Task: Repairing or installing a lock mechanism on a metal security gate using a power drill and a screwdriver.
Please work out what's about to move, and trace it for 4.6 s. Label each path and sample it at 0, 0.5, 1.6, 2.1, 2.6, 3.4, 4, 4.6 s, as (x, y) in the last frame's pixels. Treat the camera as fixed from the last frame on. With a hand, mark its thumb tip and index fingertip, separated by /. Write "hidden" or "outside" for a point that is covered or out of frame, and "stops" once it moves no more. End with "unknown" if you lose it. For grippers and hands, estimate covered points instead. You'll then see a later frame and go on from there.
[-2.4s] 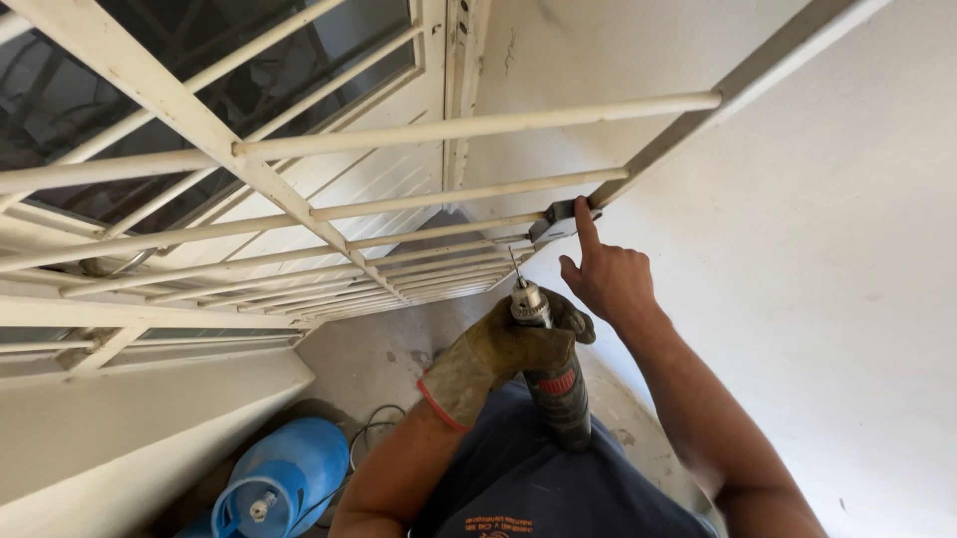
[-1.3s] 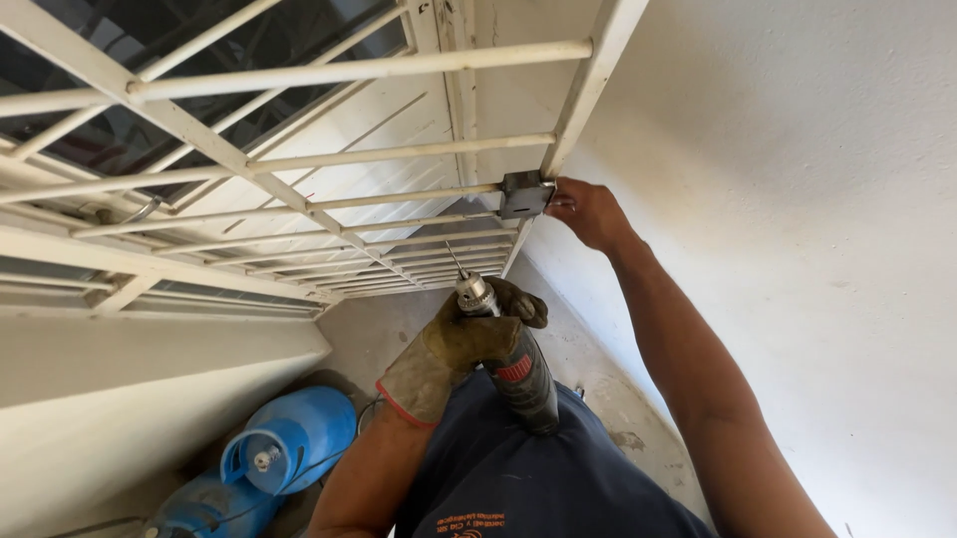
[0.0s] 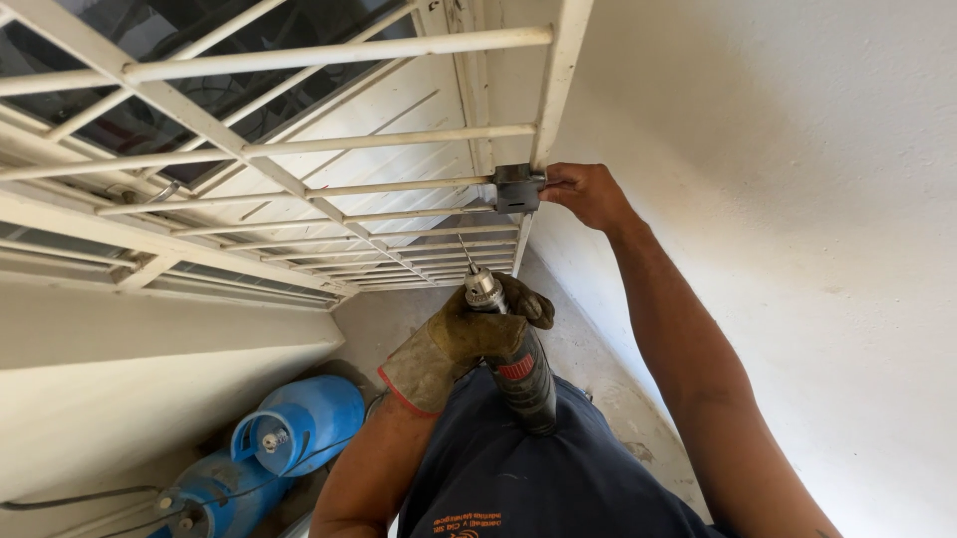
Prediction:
grey and red power drill: (511, 359) (539, 352) (570, 350) (573, 355) (573, 359) (576, 358) (577, 356) (572, 346)
leather work glove with red trim: (456, 341) (486, 327) (516, 327) (521, 334) (521, 338) (524, 334) (525, 331) (519, 321)
left hand: (527, 334)/(533, 299) (558, 318)/(564, 292) (589, 314)/(591, 292) (594, 319)/(595, 299) (595, 319)/(595, 302) (601, 310)/(600, 296) (596, 300)/(600, 291) (591, 288)/(602, 286)
right hand: (542, 196)/(538, 176) (538, 197)/(536, 176) (540, 216)/(534, 193) (539, 218)/(534, 193) (537, 220)/(533, 196) (538, 223)/(536, 202) stops

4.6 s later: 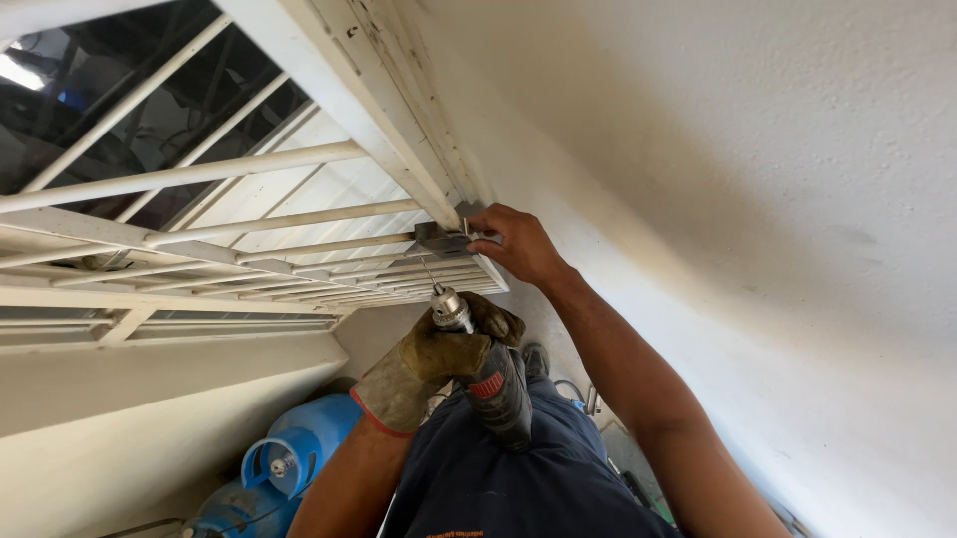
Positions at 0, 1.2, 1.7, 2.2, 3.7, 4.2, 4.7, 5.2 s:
grey and red power drill: (484, 378) (461, 359) (458, 359) (464, 362) (464, 363) (464, 364) (458, 370) (459, 371)
leather work glove with red trim: (428, 359) (406, 339) (403, 340) (409, 341) (407, 342) (408, 343) (400, 350) (402, 351)
left hand: (495, 319)/(518, 311) (465, 298)/(495, 303) (458, 297)/(490, 308) (480, 328)/(491, 304) (478, 320)/(490, 300) (482, 320)/(493, 295) (476, 320)/(486, 299) (488, 331)/(486, 306)

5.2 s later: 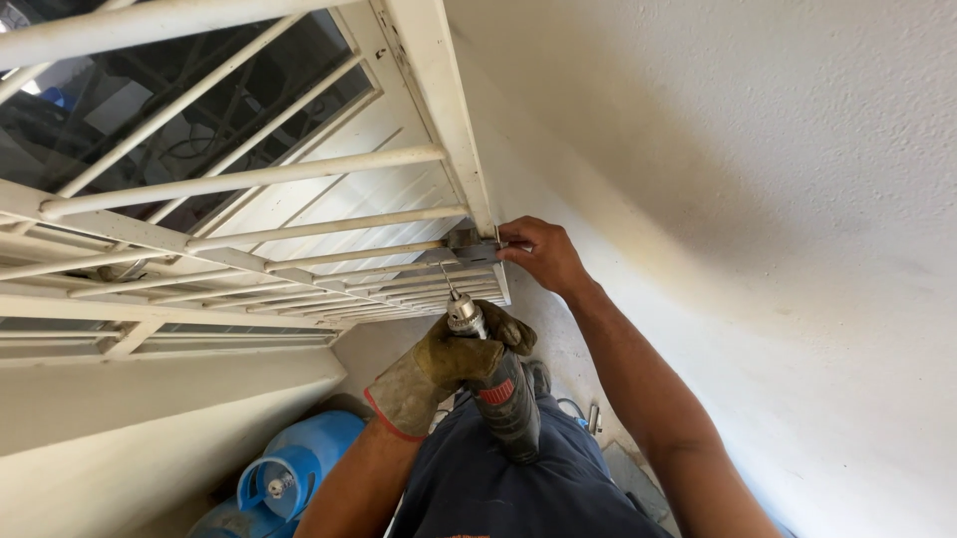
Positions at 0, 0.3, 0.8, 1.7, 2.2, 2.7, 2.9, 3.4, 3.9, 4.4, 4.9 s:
grey and red power drill: (496, 387) (497, 386) (496, 386) (509, 402) (475, 464) outside outside outside outside outside outside
white barred metal gate with lock: (269, 266) (268, 265) (269, 265) (395, 321) stops
leather work glove with red trim: (440, 366) (440, 365) (439, 366) (448, 387) (409, 460) outside outside outside outside outside outside
left hand: (527, 347)/(522, 323) (526, 352)/(521, 319) (521, 355)/(518, 309) (506, 347)/(526, 337) (476, 433)/(484, 405) outside outside outside outside outside outside
right hand: (498, 253)/(497, 229) (498, 254)/(498, 231) (497, 256)/(499, 231) (564, 354)/(530, 314) (506, 487)/(467, 392) outside/(344, 536) outside outside outside outside outside

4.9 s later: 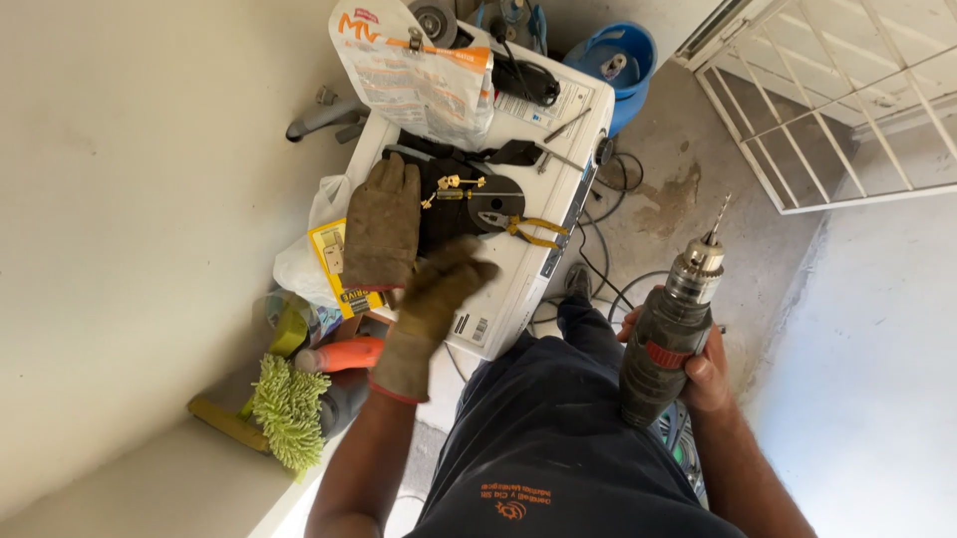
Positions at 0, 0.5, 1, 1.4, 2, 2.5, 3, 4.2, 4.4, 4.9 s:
grey and red power drill: (670, 336) (657, 344) (671, 361) (687, 375) (699, 338) (633, 245) (562, 167) (547, 197) (547, 197) hidden
leather work glove with red trim: (431, 306) (506, 330) (551, 381) (557, 370) (602, 303) (553, 240) (516, 220) (510, 207) stops
small metal screw: hidden hidden hidden hidden hidden hidden (482, 255) (697, 253) (818, 251) outside
left hand: (491, 285)/(494, 258) (548, 317)/(547, 275) (646, 432)/(663, 320) (561, 418)/(606, 344) (481, 285)/(478, 286) (482, 284)/(481, 290) (480, 262)/(481, 253) (683, 258)/(679, 241) (809, 253)/(797, 239) outside
right hand: (704, 375)/(645, 311) (685, 378)/(636, 294) (675, 397)/(654, 308) (709, 399)/(667, 316) (722, 385)/(674, 294) (652, 260)/(605, 222) (554, 161)/(563, 150) (713, 255)/(705, 244) (830, 255)/(835, 244) outside

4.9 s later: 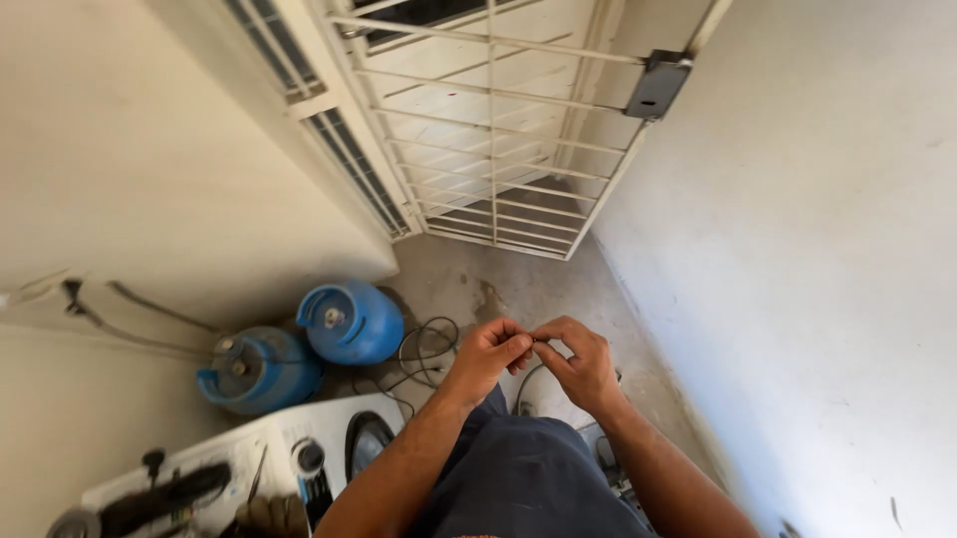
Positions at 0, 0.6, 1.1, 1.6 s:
white barred metal gate with lock: (493, 93) (493, 93) (451, 80) (439, 84)
small metal screw: (532, 339) (619, 173) (671, 109) (670, 102)
left hand: (530, 338)/(530, 343) (609, 155)/(606, 155) (676, 92)/(667, 44) (677, 88)/(671, 70)
right hand: (532, 343)/(532, 335) (624, 172)/(627, 165) (679, 120)/(681, 113) (675, 110)/(675, 103)

